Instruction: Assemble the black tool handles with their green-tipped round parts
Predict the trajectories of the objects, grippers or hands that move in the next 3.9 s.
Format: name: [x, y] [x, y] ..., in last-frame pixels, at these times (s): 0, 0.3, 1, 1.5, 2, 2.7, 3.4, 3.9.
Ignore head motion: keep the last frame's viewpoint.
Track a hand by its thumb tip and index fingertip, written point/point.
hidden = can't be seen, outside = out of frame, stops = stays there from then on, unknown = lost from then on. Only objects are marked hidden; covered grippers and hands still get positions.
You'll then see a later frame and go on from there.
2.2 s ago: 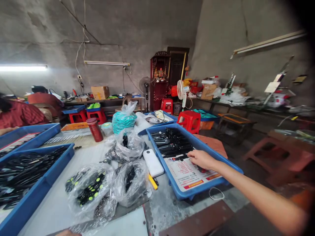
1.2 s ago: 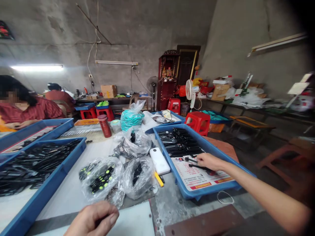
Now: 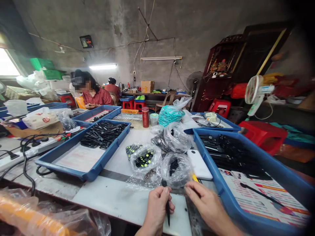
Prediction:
black tool handle: [167, 206] [164, 204] [165, 190] [167, 191] [167, 193] [169, 193] stops
left hand: [172, 186]/[172, 195] [169, 187]/[168, 200] [169, 189]/[168, 203] [172, 192]/[171, 202] [172, 191]/[171, 205] [172, 192]/[171, 206] [172, 193]/[172, 206] [171, 194]/[172, 205]
right hand: [185, 187]/[184, 193] [177, 163]/[175, 165] [174, 163]/[173, 167] [170, 179]/[174, 186] [168, 184]/[171, 192] [172, 186]/[172, 196] stops

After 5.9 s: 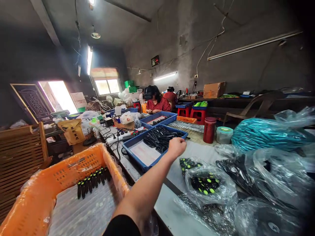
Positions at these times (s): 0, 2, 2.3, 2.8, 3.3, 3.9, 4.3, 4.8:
left hand: [186, 144]/[186, 146] [217, 182]/[215, 189] [265, 235]/outside outside outside outside outside outside

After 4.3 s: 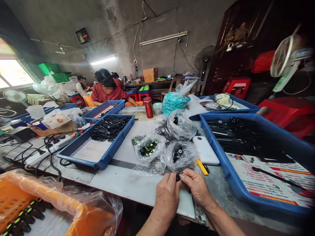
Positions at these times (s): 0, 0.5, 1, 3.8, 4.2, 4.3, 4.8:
black tool handle: [177, 179] [176, 178] [176, 179] hidden [169, 178] [169, 179] [172, 186]
small black round disc: [178, 177] [177, 176] [176, 177] hidden [171, 177] [171, 178] [174, 185]
black round part with short stem: hidden hidden hidden [177, 123] [188, 130] [189, 139] [186, 179]
left hand: [177, 182]/[178, 175] [175, 180]/[178, 181] [174, 181]/[176, 183] unknown
right hand: [180, 174]/[185, 182] [183, 170]/[181, 180] [177, 176]/[180, 182] [180, 122]/[181, 127] [192, 127]/[194, 134] [194, 135]/[196, 143] [190, 173]/[194, 185]

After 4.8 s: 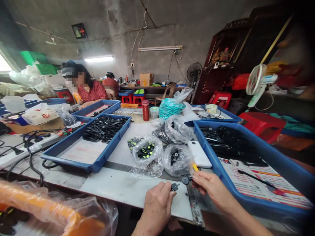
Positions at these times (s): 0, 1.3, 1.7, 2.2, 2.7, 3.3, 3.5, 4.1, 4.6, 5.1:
black tool handle: [173, 188] [178, 201] [180, 203] [181, 202] [177, 199] [168, 192] stops
black round part with short stem: [186, 180] [184, 198] [186, 200] [186, 199] [182, 197] [172, 190] stops
left hand: [171, 191]/[173, 191] [177, 203]/[177, 203] [179, 205]/[180, 204] [179, 204]/[179, 202] [175, 202]/[176, 201] [165, 195]/[166, 194] stops
right hand: [191, 175]/[193, 186] [190, 198]/[184, 194] [190, 202]/[183, 202] [188, 200]/[181, 201] [185, 199]/[179, 199] [162, 165]/[158, 167] [158, 163]/[156, 168] [157, 163]/[157, 167] [157, 162]/[158, 168] [171, 180]/[176, 187]

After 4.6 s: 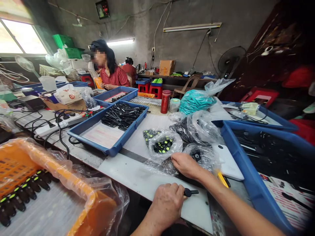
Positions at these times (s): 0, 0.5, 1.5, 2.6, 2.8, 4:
black tool handle: [185, 193] [184, 193] [184, 193] [184, 192] [185, 192] [194, 198]
black round part with short stem: [190, 192] [189, 192] [189, 192] [187, 191] [188, 192] [199, 198]
left hand: [183, 198]/[182, 196] [183, 197]/[182, 195] [182, 197]/[182, 195] [182, 195]/[182, 195] [184, 197]/[183, 197] [192, 203]/[192, 205]
right hand: [174, 159]/[174, 165] [192, 183]/[197, 192] [195, 189]/[199, 201] [190, 188]/[196, 200] [191, 187]/[191, 197] [200, 192]/[204, 207]

